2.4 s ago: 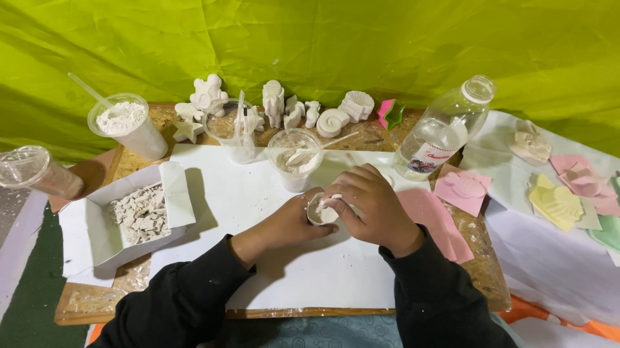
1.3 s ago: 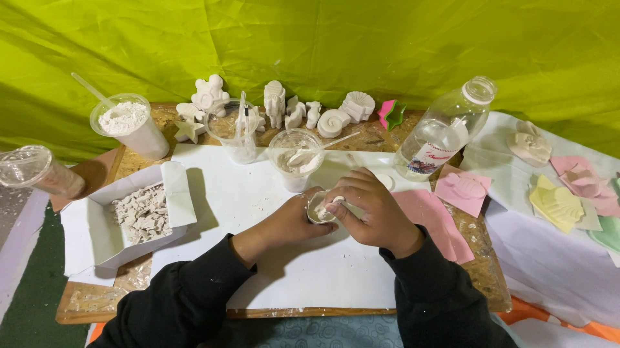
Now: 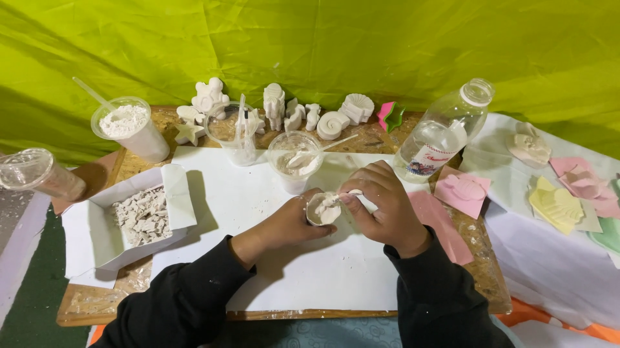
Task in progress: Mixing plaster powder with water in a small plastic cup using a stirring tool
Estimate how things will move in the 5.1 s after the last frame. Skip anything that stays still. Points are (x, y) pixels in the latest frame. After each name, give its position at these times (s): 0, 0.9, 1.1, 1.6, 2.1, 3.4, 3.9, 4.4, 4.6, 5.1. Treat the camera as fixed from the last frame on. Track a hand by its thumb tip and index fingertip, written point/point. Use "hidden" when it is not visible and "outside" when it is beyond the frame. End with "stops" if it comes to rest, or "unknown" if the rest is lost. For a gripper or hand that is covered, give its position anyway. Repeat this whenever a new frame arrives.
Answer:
small plaster-coated stirring tool: (340, 197) (333, 197) (329, 201) (328, 198) (334, 198) (333, 207) (336, 206) (339, 207) (330, 206) (336, 201)
right hand: (343, 193)/(338, 193) (328, 195)/(325, 196) (322, 201)/(318, 205) (324, 196)/(321, 197) (328, 196)/(327, 201) (326, 207)/(321, 206) (330, 205)/(326, 202) (338, 206)/(331, 205) (325, 205)/(323, 204) (332, 199)/(327, 198)

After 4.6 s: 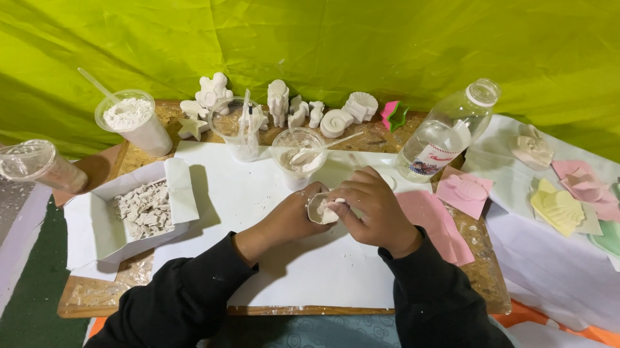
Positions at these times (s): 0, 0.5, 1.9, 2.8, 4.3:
right hand: (329, 201)/(326, 201) (337, 195)/(331, 194) (330, 208)/(320, 207) (328, 211)/(319, 213) (329, 205)/(320, 205)

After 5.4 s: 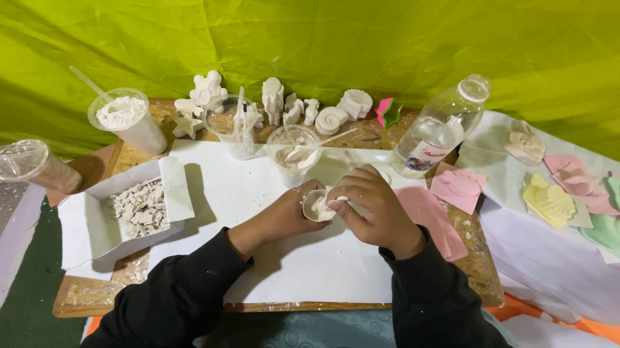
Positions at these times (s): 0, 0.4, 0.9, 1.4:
small plaster-coated stirring tool: (335, 200) (331, 190) stops
right hand: (330, 200)/(323, 202) (331, 188)/(322, 183) (480, 143)/(485, 145) (448, 178)/(454, 173)

